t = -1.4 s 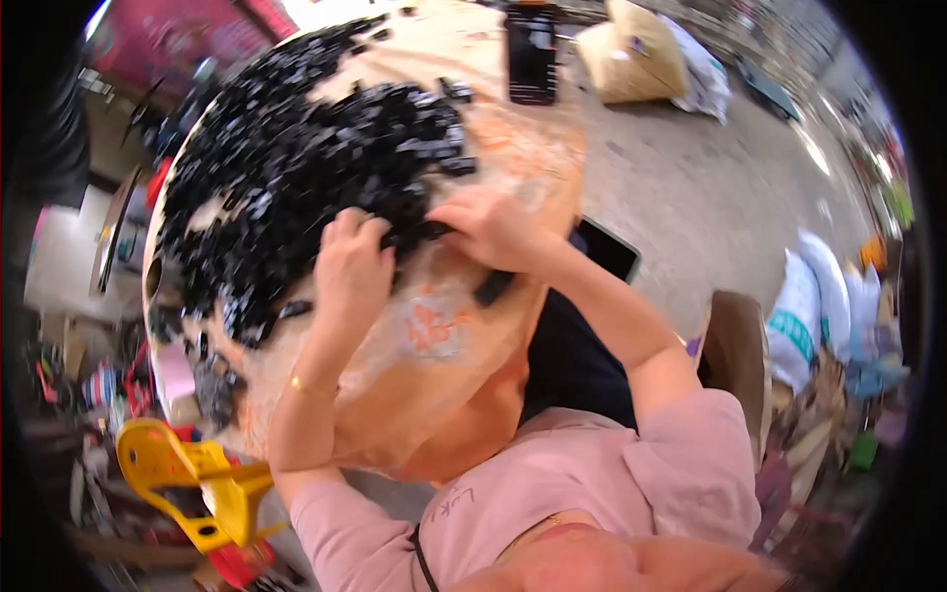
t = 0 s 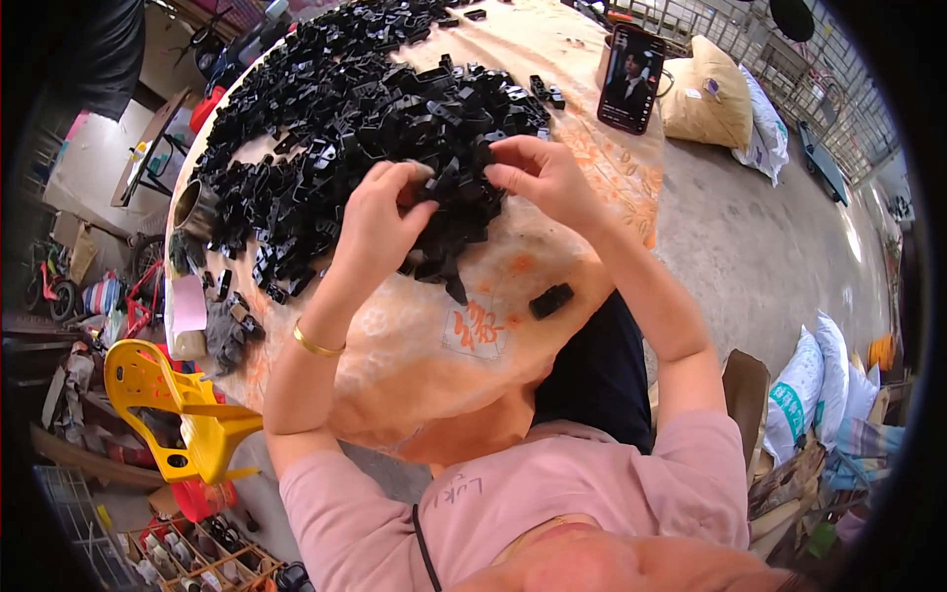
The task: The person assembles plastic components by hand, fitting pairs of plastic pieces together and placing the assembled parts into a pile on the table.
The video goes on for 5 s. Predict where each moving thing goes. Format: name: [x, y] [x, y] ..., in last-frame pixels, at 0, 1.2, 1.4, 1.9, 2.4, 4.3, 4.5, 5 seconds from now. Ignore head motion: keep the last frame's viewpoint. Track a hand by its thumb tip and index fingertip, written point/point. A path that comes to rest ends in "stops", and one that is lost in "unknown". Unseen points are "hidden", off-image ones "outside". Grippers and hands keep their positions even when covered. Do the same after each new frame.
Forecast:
black plastic shell: [485, 157] [403, 188] [407, 201] [450, 302] [494, 328] stops
black plastic shell: hidden hidden hidden hidden [452, 127] [463, 335] stops
black plastic shell: hidden hidden hidden hidden hidden hidden [420, 257] [421, 216]
left hand: [439, 210]/[433, 178] [402, 200]/[393, 164] [402, 196]/[395, 167] [463, 319]/[466, 291] [439, 184]/[420, 174] [427, 288]/[418, 250] [394, 240]/[391, 219] [372, 194]/[392, 187]
right hand: [487, 172]/[487, 158] [419, 203]/[416, 179] [415, 224]/[404, 190] [451, 240]/[421, 215] [454, 142]/[442, 120] [448, 273]/[423, 269] [449, 279]/[426, 265] [425, 228]/[407, 203]

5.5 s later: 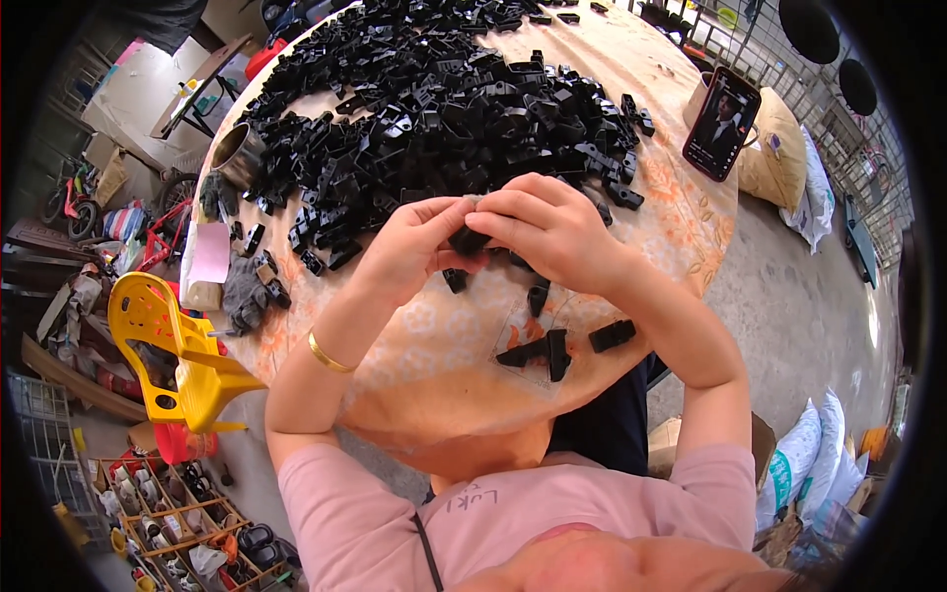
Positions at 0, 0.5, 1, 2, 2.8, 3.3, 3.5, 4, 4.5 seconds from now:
black plastic shell: [471, 237] [479, 238] [489, 335] stops
black plastic shell: hidden hidden [582, 146] [470, 218] [483, 221] [525, 332] stops
black plastic shell: hidden hidden hidden hidden hidden hidden [544, 167] [555, 118] [512, 175]
left hand: [462, 198]/[487, 209] [501, 262]/[510, 238] [468, 277]/[462, 243] [454, 199]/[457, 169] [489, 247]/[490, 199] [501, 273]/[498, 248] [482, 234]/[477, 207] [566, 215]/[569, 190] [461, 155]/[475, 135]
right hand: [500, 239]/[477, 217] [527, 214]/[515, 180] [582, 156]/[572, 134] [501, 226]/[481, 207] [504, 225]/[497, 200] [538, 193]/[538, 168] [537, 179]/[542, 159] [571, 117]/[563, 102] [517, 193]/[509, 157]

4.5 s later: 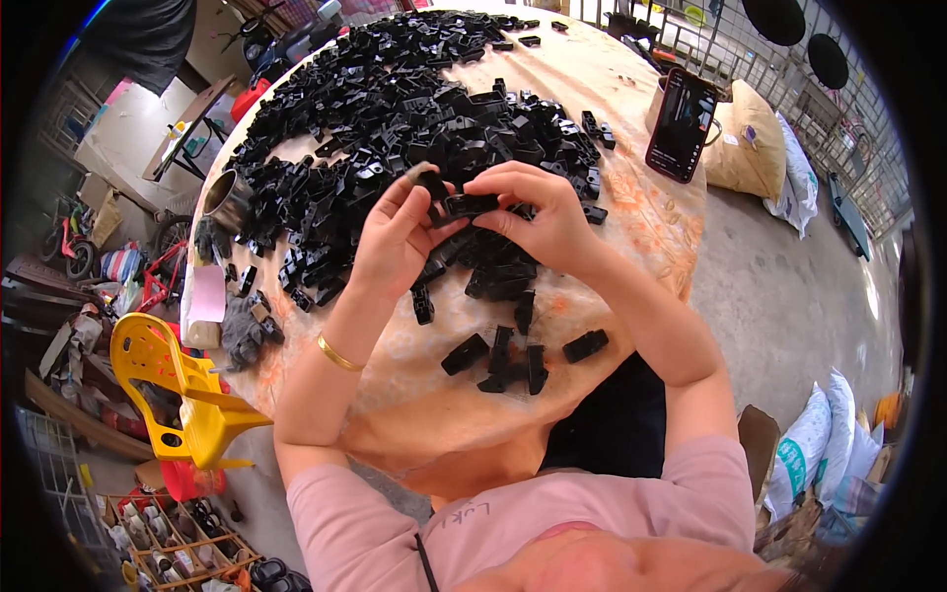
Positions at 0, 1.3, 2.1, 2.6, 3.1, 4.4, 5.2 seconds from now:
black plastic shell: [472, 204] [491, 336] [483, 338] [483, 338] hidden hidden hidden
black plastic shell: hidden [502, 159] [453, 206] [441, 221] [478, 352] [469, 371] [469, 371]
left hand: [426, 189]/[439, 169] [499, 349]/[509, 319] [437, 221]/[447, 198] [457, 234]/[449, 203] [490, 321]/[489, 292] [459, 221]/[456, 200] [449, 207]/[435, 172]
right hand: [480, 220]/[469, 187] [500, 161]/[498, 138] [474, 209]/[464, 201] [466, 231]/[452, 210] [512, 186]/[509, 171] [470, 208]/[460, 170] [466, 220]/[459, 182]

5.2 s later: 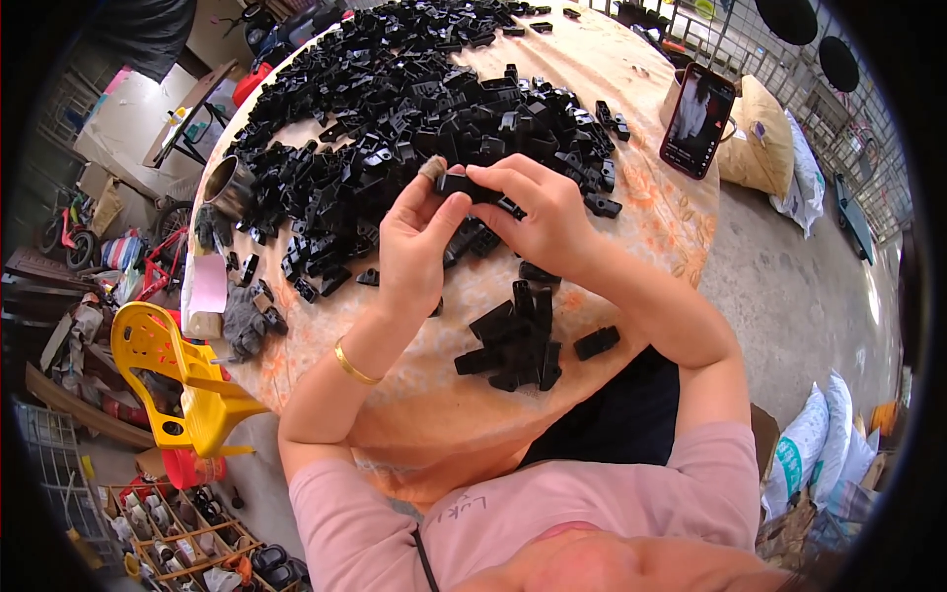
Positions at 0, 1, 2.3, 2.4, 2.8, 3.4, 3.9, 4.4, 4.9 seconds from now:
black plastic shell: [471, 188] [591, 303] stops
black plastic shell: hidden [522, 227] [477, 197] [478, 198] [463, 189] [481, 223] [518, 305] stops
black plastic shell: hidden hidden hidden hidden hidden [537, 133] [516, 141] [476, 186] [468, 191]
left hand: [460, 198]/[446, 161] [510, 314]/[527, 292] [467, 203]/[471, 187] [463, 200]/[467, 184] [466, 205]/[467, 181] [478, 230]/[487, 201] [498, 252]/[484, 225] [469, 204]/[461, 170] [450, 198]/[452, 169]
right hand: [478, 212]/[472, 172] [543, 237]/[521, 220] [499, 191]/[485, 171] [499, 193]/[485, 178] [495, 205]/[468, 189] [528, 151]/[528, 122] [528, 148]/[523, 136] [490, 185]/[476, 182] [479, 199]/[459, 168]

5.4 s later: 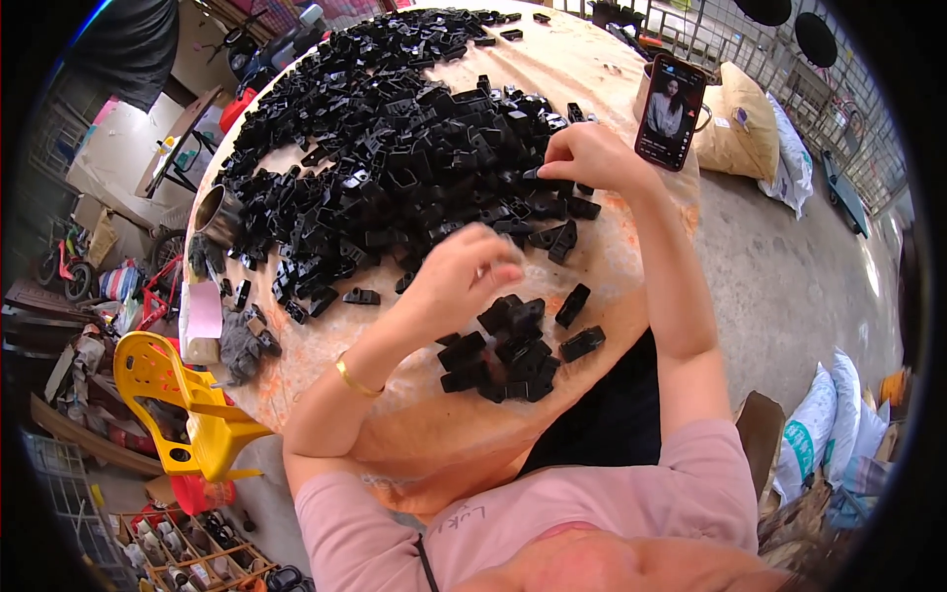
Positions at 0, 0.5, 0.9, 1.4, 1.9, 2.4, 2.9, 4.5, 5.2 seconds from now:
black plastic shell: [539, 176] [456, 188] [442, 184] [439, 187] [482, 249] [526, 331] stops
black plastic shell: hidden hidden hidden hidden hidden [542, 139] [464, 198] hidden hidden
black plastic shell: hidden hidden hidden hidden hidden hidden hidden [507, 141] [464, 207]
left hand: [509, 281]/[512, 256] [456, 212]/[432, 210] [438, 200]/[433, 181] [442, 206]/[429, 177] [479, 264]/[485, 229] [514, 248]/[514, 224] [461, 222]/[446, 194] [527, 254]/[524, 222] [441, 195]/[457, 183]
right hand: [546, 174]/[554, 165] [480, 193]/[481, 182] [462, 204]/[464, 189] [463, 209]/[469, 196] [493, 171]/[492, 140] [536, 149]/[536, 133] [483, 197]/[457, 173] [517, 125]/[502, 116] [477, 193]/[465, 188]

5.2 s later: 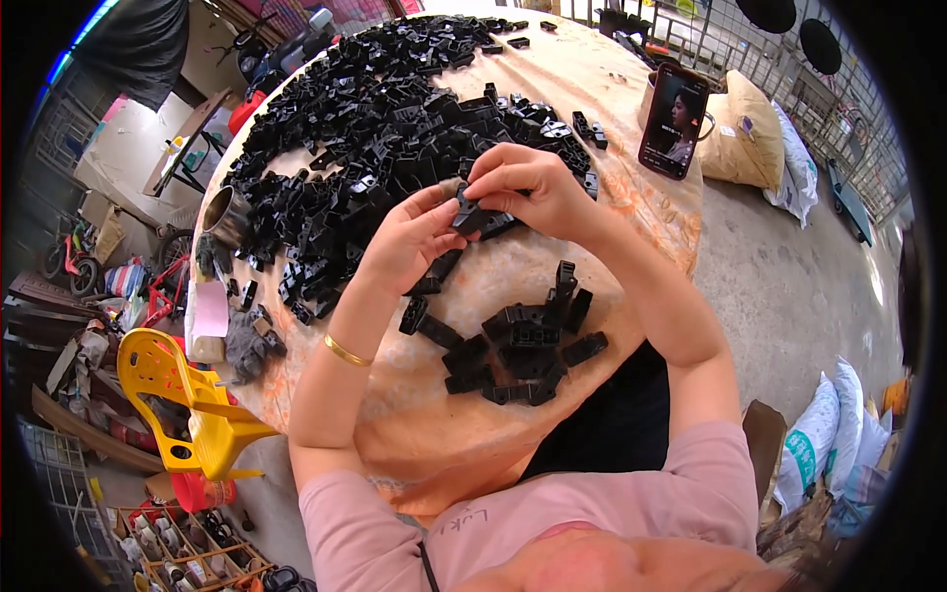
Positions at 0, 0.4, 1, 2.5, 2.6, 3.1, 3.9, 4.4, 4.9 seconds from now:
black plastic shell: [471, 213] [467, 207] [513, 293] stops
black plastic shell: hidden hidden hidden [464, 199] [460, 193] [461, 199] [527, 306] stops
black plastic shell: hidden hidden hidden hidden hidden hidden [522, 221] [498, 195] [474, 188]
left hand: [449, 201]/[465, 190] [469, 223]/[470, 197] [503, 294]/[506, 273] [467, 213]/[446, 192] [459, 210]/[440, 185] [453, 206]/[430, 168] [498, 241]/[513, 208] [476, 211]/[484, 193] [474, 206]/[470, 177]
right hand: [484, 200]/[472, 195] [480, 204]/[465, 180] [564, 289]/[527, 254] [476, 182]/[482, 193] [477, 180]/[482, 193] [470, 192]/[484, 183] [540, 230]/[535, 211] [523, 191]/[506, 184] [493, 183]/[479, 177]

